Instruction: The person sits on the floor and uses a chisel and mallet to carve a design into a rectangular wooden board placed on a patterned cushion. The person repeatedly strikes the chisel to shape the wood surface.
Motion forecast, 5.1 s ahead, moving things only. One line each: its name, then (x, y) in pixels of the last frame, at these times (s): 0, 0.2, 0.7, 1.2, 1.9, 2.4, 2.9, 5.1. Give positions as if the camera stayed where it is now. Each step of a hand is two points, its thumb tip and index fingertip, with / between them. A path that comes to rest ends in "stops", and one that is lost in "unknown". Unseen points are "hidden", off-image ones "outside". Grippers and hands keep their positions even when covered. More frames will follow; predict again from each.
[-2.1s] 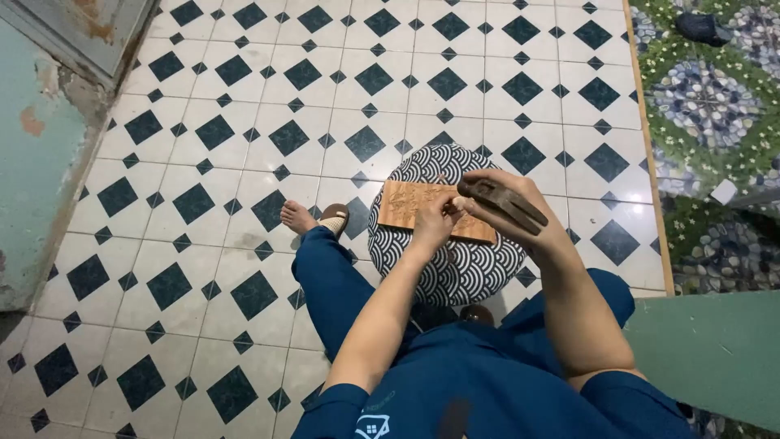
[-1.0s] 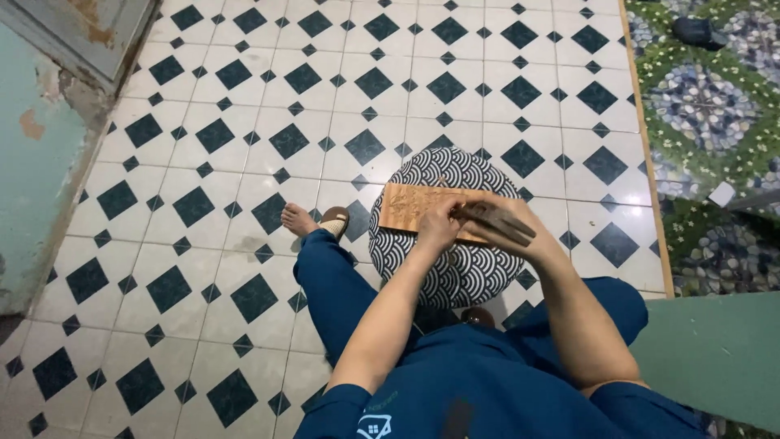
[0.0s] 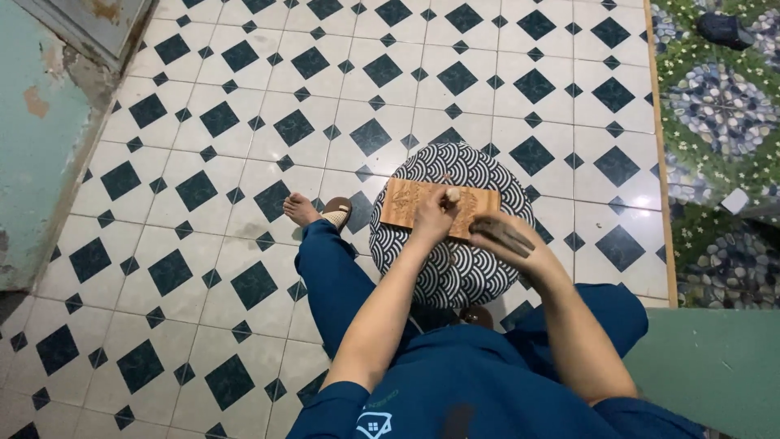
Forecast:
claw hammer: (500, 234) (505, 215) (498, 214) (515, 219) (502, 207) (502, 201) (486, 207) (501, 209)
wood-handled chisel: (450, 198) (456, 203) (453, 213) (461, 205) (458, 208) (457, 199) (449, 206) (467, 214)
left hand: (455, 206)/(451, 193) (459, 213)/(457, 206) (471, 213)/(466, 204) (471, 211)/(467, 196) (471, 210)/(466, 202) (467, 205)/(463, 196) (460, 206)/(458, 190) (360, 360)/(359, 362)
right hand: (466, 237)/(469, 221) (472, 210)/(474, 190) (461, 209)/(462, 191) (479, 221)/(475, 191) (464, 200)/(467, 178) (457, 211)/(463, 187) (450, 209)/(454, 194) (477, 192)/(505, 202)

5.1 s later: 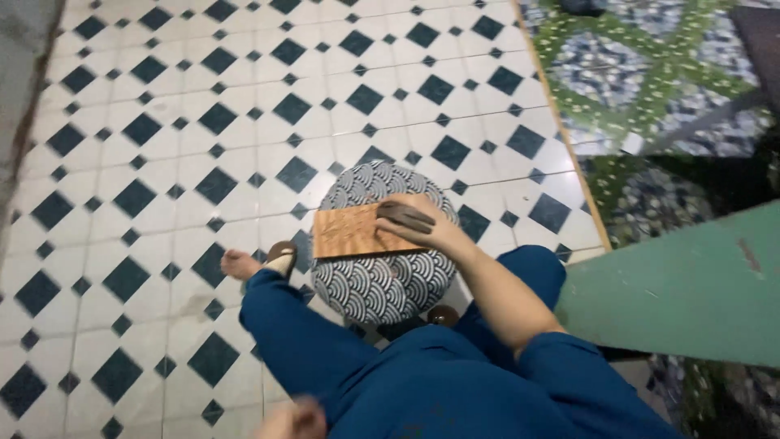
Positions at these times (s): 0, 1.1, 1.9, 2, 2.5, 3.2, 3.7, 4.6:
smartphone: hidden hidden (324, 435) (318, 438) outside outside outside outside
left hand: (324, 399)/(324, 401) outside/(329, 431) (336, 430)/(333, 422) unknown
right hand: (379, 206)/(406, 209) (374, 228)/(379, 219) (382, 225)/(383, 207) (383, 225)/(384, 207) (383, 223)/(374, 222) (375, 226)/(372, 215) (381, 223)/(385, 203) (387, 222)/(385, 203)

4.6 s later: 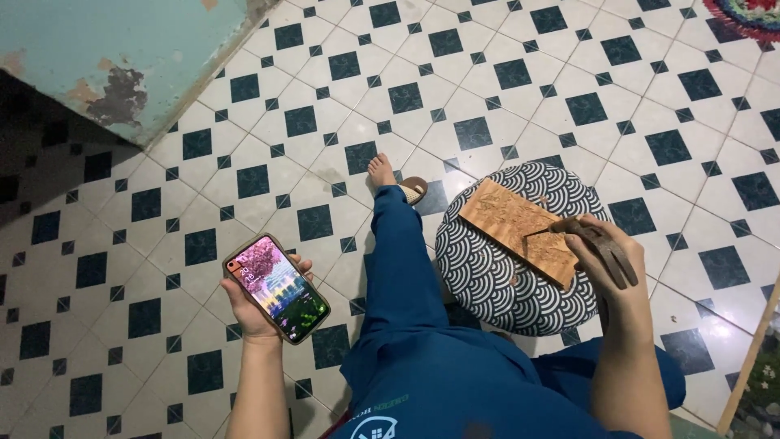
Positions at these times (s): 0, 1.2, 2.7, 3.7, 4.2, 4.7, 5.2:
claw hammer: (602, 250) (600, 247) (622, 250) (611, 242) (599, 270) (600, 255) (614, 272)
wood-handled chisel: (544, 230) (547, 229) (545, 230) (548, 233) (536, 215) (538, 221) (540, 206)
smartphone: (277, 289) (370, 355) hidden hidden hidden hidden hidden
left hand: (225, 284)/(274, 246) (355, 384)/(361, 323) (549, 240)/(554, 222) (553, 248)/(554, 230) (548, 228)/(543, 212) (552, 237)/(550, 217) (555, 220)/(548, 203)
right hand: (568, 238)/(576, 220) (563, 235)/(571, 216) (577, 227)/(594, 209) (566, 220)/(580, 209) (554, 248)/(565, 244) (552, 238)/(565, 230) (568, 255)/(582, 252)

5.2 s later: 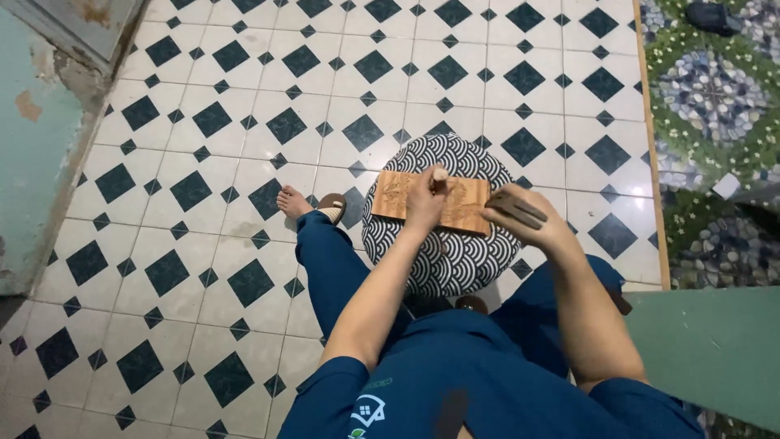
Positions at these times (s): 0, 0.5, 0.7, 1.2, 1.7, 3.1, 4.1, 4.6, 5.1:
claw hammer: (516, 209) (486, 185) (495, 197) (502, 218) (487, 193) (482, 191) (479, 194) (487, 194) (484, 186)
wood-handled chisel: (439, 178) (448, 194) (454, 193) (404, 169) (446, 191) (443, 195) (442, 195) (443, 187) (434, 181)
left hand: (455, 184)/(444, 172) (464, 198)/(455, 191) (465, 201)/(458, 183) (424, 170)/(414, 161) (456, 201)/(454, 186) (461, 200)/(454, 185) (455, 200)/(448, 194) (454, 195)/(454, 182) (445, 187)/(443, 179)
right hand: (473, 212)/(486, 203) (447, 184)/(454, 169) (458, 188)/(465, 178) (458, 220)/(467, 216) (446, 198)/(456, 186) (455, 193)/(457, 180) (443, 187)/(450, 166) (456, 190)/(460, 168) (450, 184)/(452, 164)

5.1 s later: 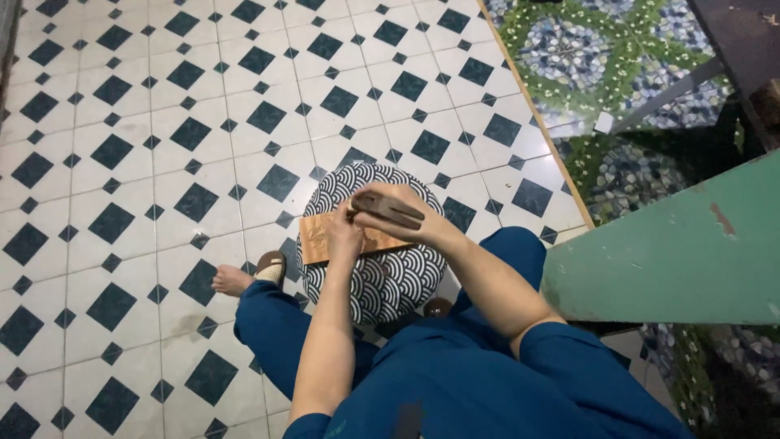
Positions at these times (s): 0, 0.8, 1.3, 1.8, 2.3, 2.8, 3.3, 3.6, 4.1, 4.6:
claw hammer: (386, 207) (382, 228) (384, 230) (403, 213) (389, 225) (406, 229) (398, 225) (400, 241) (398, 232) (398, 230)
wood-handled chisel: (350, 212) hidden hidden (360, 219) (362, 227) (374, 221) (375, 222) (365, 215) (365, 216) (376, 221)
left hand: (362, 214)/(358, 207) (375, 218)/(368, 216) (388, 226)/(375, 210) (374, 221)/(363, 213) (370, 223)/(370, 212) (385, 221)/(380, 215) (383, 220)/(380, 209) (374, 218)/(365, 207) (380, 223)/(368, 208) (391, 227)/(382, 209)
right hand: (354, 218)/(351, 198) (349, 230)/(346, 207) (350, 237)/(350, 216) (367, 223)/(364, 195) (357, 233)/(352, 210) (371, 232)/(365, 206) (366, 227)/(364, 203) (361, 224)/(358, 198) (363, 237)/(359, 210) (369, 233)/(363, 208)

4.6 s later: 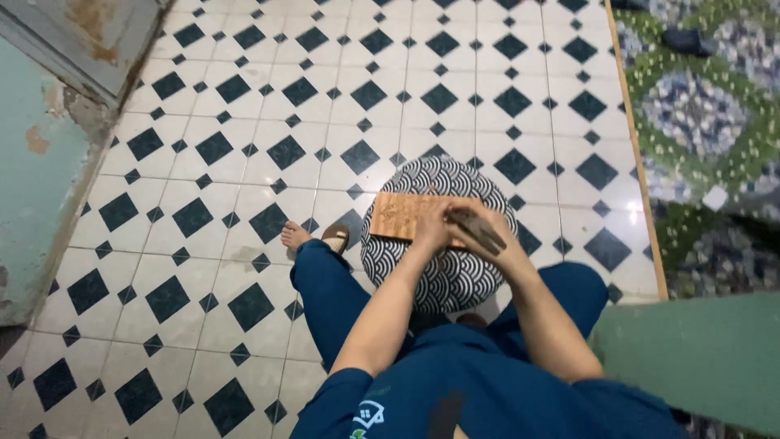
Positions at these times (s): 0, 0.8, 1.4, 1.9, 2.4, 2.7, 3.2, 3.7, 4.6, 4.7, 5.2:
claw hammer: (474, 227) (473, 215) (487, 228) (478, 224) (485, 227) (475, 226) (475, 237) (479, 223) (493, 222) stops
left hand: (459, 226)/(456, 206) (450, 215)/(446, 205) (464, 219)/(460, 213) (460, 225)/(457, 215) (458, 220)/(455, 211) (455, 224)/(452, 209) (451, 222)/(447, 205) (464, 219)/(456, 215) (456, 218)/(452, 214) (464, 223)/(456, 221) (472, 226)/(461, 222)
right hand: (446, 220)/(447, 196) (439, 220)/(441, 192) (451, 224)/(456, 195) (447, 222)/(449, 196) (454, 228)/(454, 198) (446, 225)/(447, 199) (446, 222)/(447, 201) (452, 223)/(457, 199) (459, 223)/(465, 200) stops

